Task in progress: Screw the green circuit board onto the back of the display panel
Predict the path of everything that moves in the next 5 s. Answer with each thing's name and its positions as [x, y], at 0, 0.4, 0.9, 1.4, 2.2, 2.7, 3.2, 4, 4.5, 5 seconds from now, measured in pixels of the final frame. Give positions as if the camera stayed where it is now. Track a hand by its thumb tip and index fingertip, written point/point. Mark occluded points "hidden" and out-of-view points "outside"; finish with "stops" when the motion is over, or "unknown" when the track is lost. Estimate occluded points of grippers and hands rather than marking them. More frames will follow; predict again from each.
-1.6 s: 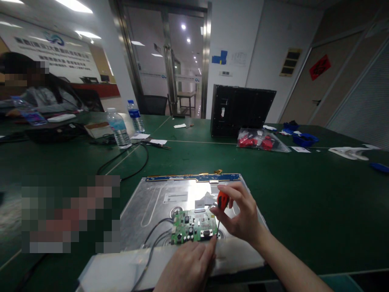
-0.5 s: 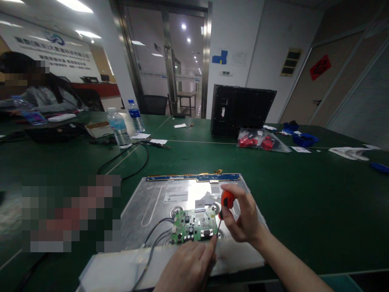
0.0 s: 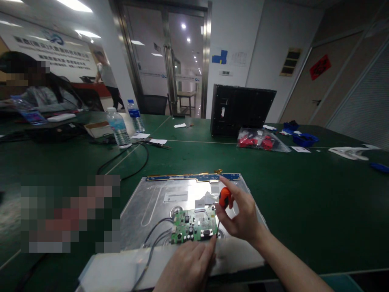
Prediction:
right hand: [220, 204]/[220, 180] [221, 207]/[219, 182] [224, 208]/[223, 188] [217, 205]/[218, 184] [223, 207]/[222, 186] [214, 206]/[216, 188] [220, 207]/[220, 189] [219, 207]/[221, 191] [224, 207]/[222, 188] [219, 207]/[218, 188]

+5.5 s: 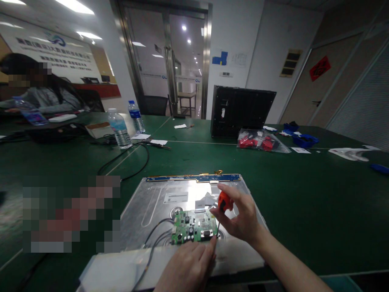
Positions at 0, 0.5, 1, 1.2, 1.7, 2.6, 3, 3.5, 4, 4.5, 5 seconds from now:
left hand: [206, 257]/[218, 243] [207, 256]/[217, 243] [207, 257]/[218, 243] [205, 258]/[217, 242] [207, 258]/[218, 244] [206, 258]/[217, 243] [206, 257]/[218, 247] [206, 238]/[215, 234] [211, 235]/[219, 234] stops
right hand: [214, 209]/[217, 189] [221, 208]/[223, 190] [216, 206]/[219, 189] [219, 206]/[219, 186] [217, 209]/[223, 191] [222, 206]/[221, 187] [216, 207]/[219, 189] [223, 209]/[221, 188] [222, 206]/[222, 184] [225, 209]/[222, 187] [220, 206]/[219, 188]

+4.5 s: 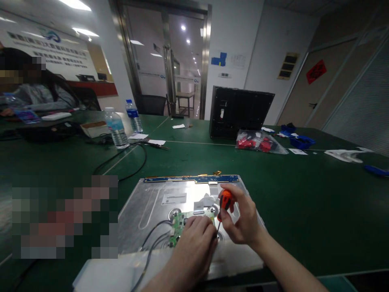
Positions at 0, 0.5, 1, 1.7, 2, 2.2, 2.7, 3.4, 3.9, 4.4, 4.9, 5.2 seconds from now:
orange-handled screwdriver: [224, 205] [222, 207] [225, 208] [226, 209] [225, 209] [223, 208] [223, 208] [222, 208] [226, 207] [235, 203] [251, 196] [239, 215]
left hand: [212, 238]/[217, 239] [211, 235]/[217, 238] [211, 236]/[217, 238] [212, 236]/[217, 238] [212, 238]/[217, 238] [211, 237]/[216, 240] [212, 233]/[216, 238] [211, 233]/[216, 237] [211, 236]/[215, 239] [211, 241]/[217, 239] [151, 227]/[151, 213] [122, 245]/[124, 225]
right hand: [225, 211]/[222, 189] [220, 208]/[219, 190] [220, 209]/[219, 191] [221, 210]/[221, 186] [223, 213]/[223, 194] [223, 211]/[220, 191] [227, 212]/[220, 189] [221, 211]/[219, 191] [222, 208]/[226, 191] [230, 204]/[234, 188] [245, 193]/[246, 176] [243, 217]/[233, 206]

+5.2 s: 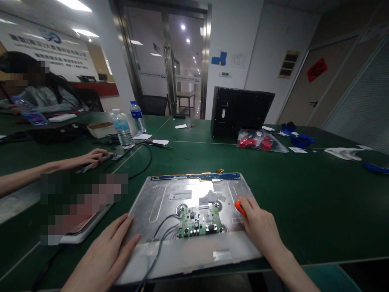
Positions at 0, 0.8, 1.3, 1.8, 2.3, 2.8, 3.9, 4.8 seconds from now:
orange-handled screwdriver: [242, 209] [258, 210] [271, 196] [287, 198] [299, 188] [284, 187] [308, 200] [286, 204]
silver display panel with green circuit board: [194, 219] [215, 215] [252, 208] [266, 205] [278, 201] [289, 197] [298, 192] [313, 192]
left hand: [135, 236]/[135, 219] [162, 236]/[161, 214] [214, 235]/[203, 208] [232, 229]/[219, 202] [248, 223]/[232, 198] [267, 216]/[248, 195] [277, 205]/[260, 190] [274, 209]/[269, 200]
right hand: [245, 211]/[236, 201] [252, 208]/[252, 209] [263, 194]/[264, 194] [284, 199]/[279, 194] [295, 188]/[294, 189] [278, 187]/[279, 190] [301, 202]/[300, 200] [282, 204]/[290, 211]

